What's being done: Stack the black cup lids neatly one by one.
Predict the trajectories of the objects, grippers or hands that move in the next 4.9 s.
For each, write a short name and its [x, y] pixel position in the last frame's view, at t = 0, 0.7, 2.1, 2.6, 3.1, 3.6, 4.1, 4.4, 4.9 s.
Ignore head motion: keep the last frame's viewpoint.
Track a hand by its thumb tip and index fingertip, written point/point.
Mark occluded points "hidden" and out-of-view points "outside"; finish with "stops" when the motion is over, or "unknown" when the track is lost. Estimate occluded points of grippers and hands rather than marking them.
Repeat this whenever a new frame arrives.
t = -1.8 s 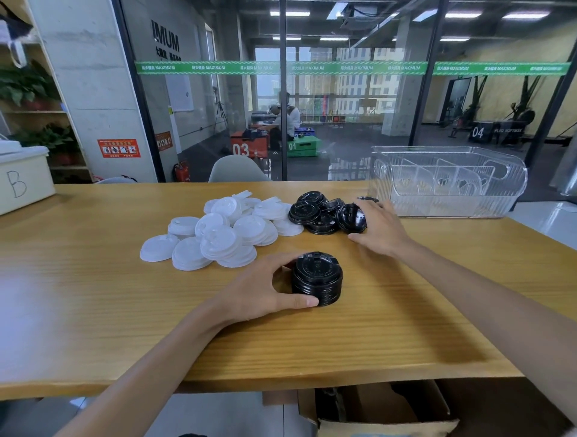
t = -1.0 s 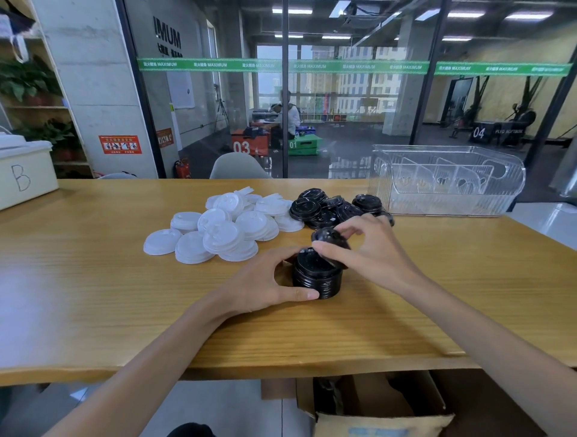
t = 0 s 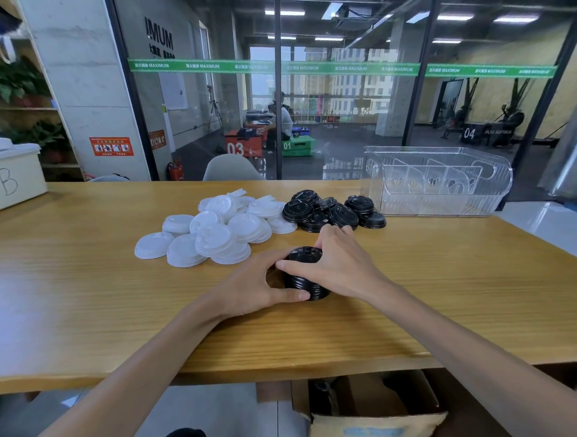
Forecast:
black cup lid: [343, 216] [345, 214] [307, 253] [307, 256] stops
left hand: [307, 294]/[312, 250] [305, 294]/[311, 251] [309, 296]/[302, 238] [305, 293]/[310, 247] stops
right hand: [278, 264]/[318, 252] [343, 223]/[345, 206] [282, 256]/[319, 248] [281, 259]/[321, 254] [353, 220]/[359, 219] [348, 207]/[373, 208] [348, 208]/[371, 200] [349, 203]/[363, 197] [339, 209]/[358, 196]

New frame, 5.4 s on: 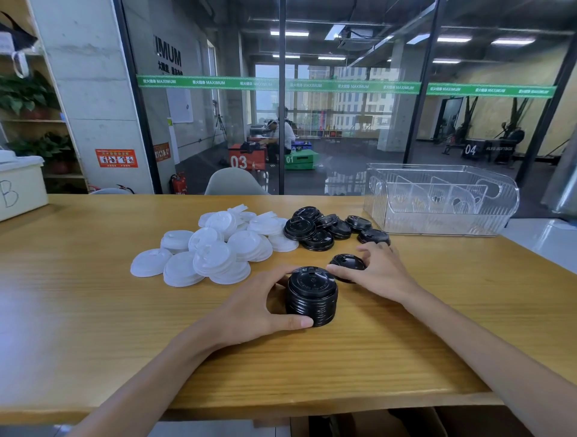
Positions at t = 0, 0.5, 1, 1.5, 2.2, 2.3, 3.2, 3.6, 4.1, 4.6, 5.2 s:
black cup lid: [348, 266] [343, 256] [312, 275] stops
black cup lid: [373, 237] [373, 237] [373, 237] [373, 237] [373, 237] [373, 237] [366, 249] [366, 252] [368, 257] [368, 248] [330, 251]
left hand: [309, 320]/[310, 271] [310, 321]/[309, 271] [308, 321]/[301, 254] [308, 317]/[312, 270] [308, 321]/[313, 272] [307, 321]/[311, 272] [308, 323]/[307, 267] stops
right hand: [328, 268]/[354, 251] [329, 257]/[354, 257] [289, 280]/[332, 274] [286, 287]/[333, 278] [344, 230]/[358, 255] [364, 226]/[369, 239] [353, 243]/[378, 232] [357, 254]/[365, 238] [360, 262]/[370, 246] [350, 249]/[374, 237] [308, 253]/[331, 238]

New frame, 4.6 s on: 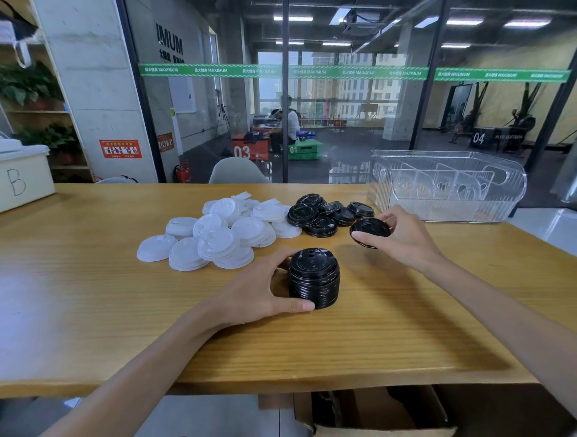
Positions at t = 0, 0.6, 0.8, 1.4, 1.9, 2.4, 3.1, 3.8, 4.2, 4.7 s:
black cup lid: [371, 232] [332, 233] [321, 245] [313, 257] [311, 259] [313, 263] [316, 265] stops
right hand: [353, 234]/[377, 222] [310, 237]/[334, 223] [295, 247]/[333, 242] [287, 255]/[327, 248] [287, 259]/[324, 244] [284, 263]/[326, 256] [304, 274]/[327, 267] [365, 216]/[369, 207] [357, 212]/[369, 204] [350, 214]/[370, 206]

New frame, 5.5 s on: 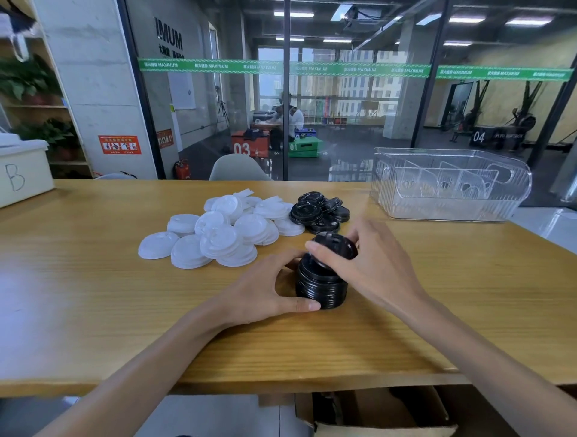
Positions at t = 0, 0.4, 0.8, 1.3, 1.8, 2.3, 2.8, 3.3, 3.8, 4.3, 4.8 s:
black cup lid: [333, 249] [322, 261] [320, 262] [322, 263] [322, 263] [322, 263] [322, 263] hidden hidden hidden hidden
black cup lid: [305, 213] [305, 213] [305, 213] [305, 213] [307, 212] [309, 208] [331, 214] [325, 258] [322, 262] stops
right hand: [310, 245]/[349, 248] [293, 263]/[340, 256] [293, 267]/[335, 260] [331, 209]/[331, 221] [298, 220]/[315, 202] [303, 219]/[316, 200] [323, 229]/[343, 211] [312, 270]/[326, 245] [306, 278]/[325, 248] [322, 252]/[323, 248] [307, 219]/[312, 205]

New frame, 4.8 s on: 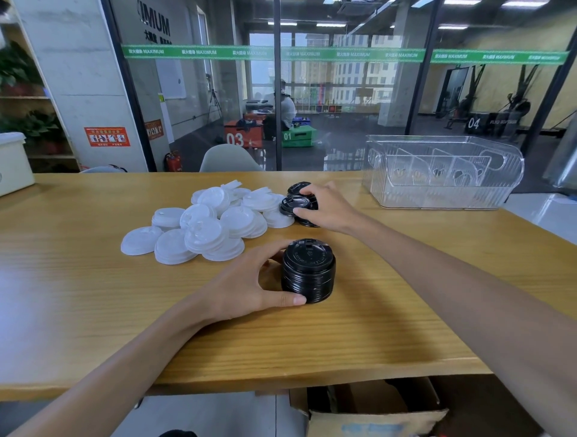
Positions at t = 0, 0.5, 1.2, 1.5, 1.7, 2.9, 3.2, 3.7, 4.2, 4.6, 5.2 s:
black cup lid: [295, 205] [292, 205] [313, 196] [317, 220] [311, 245] [310, 255] stops
black cup lid: [309, 220] [309, 220] [309, 220] [309, 220] [309, 220] [309, 220] [309, 220] [310, 223] [310, 225] [311, 226] [334, 213]
right hand: [296, 210]/[301, 195] [285, 213]/[298, 195] [295, 202]/[313, 189] [298, 224]/[327, 214] [290, 253]/[323, 237] [329, 214]/[328, 237] [316, 213]/[326, 200] [308, 213]/[329, 204] [306, 219]/[318, 202] [302, 230]/[317, 211] [319, 214]/[338, 202]

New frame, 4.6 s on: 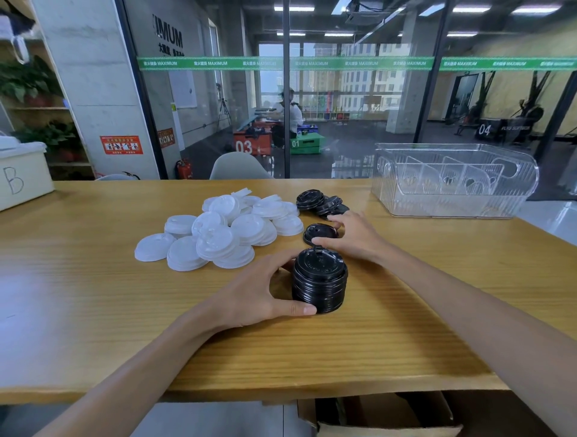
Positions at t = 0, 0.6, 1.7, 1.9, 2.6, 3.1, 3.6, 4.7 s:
black cup lid: [321, 234] [345, 222] [317, 261] stops
black cup lid: [330, 205] [330, 205] [330, 205] [330, 205] [330, 205] [327, 204] [326, 205] [346, 226]
right hand: [312, 238]/[326, 219] [329, 222]/[348, 211] [285, 266]/[338, 257] [290, 269]/[338, 258] [330, 202]/[346, 197] [323, 207]/[337, 213] [316, 213]/[332, 199] [334, 236]/[360, 202]

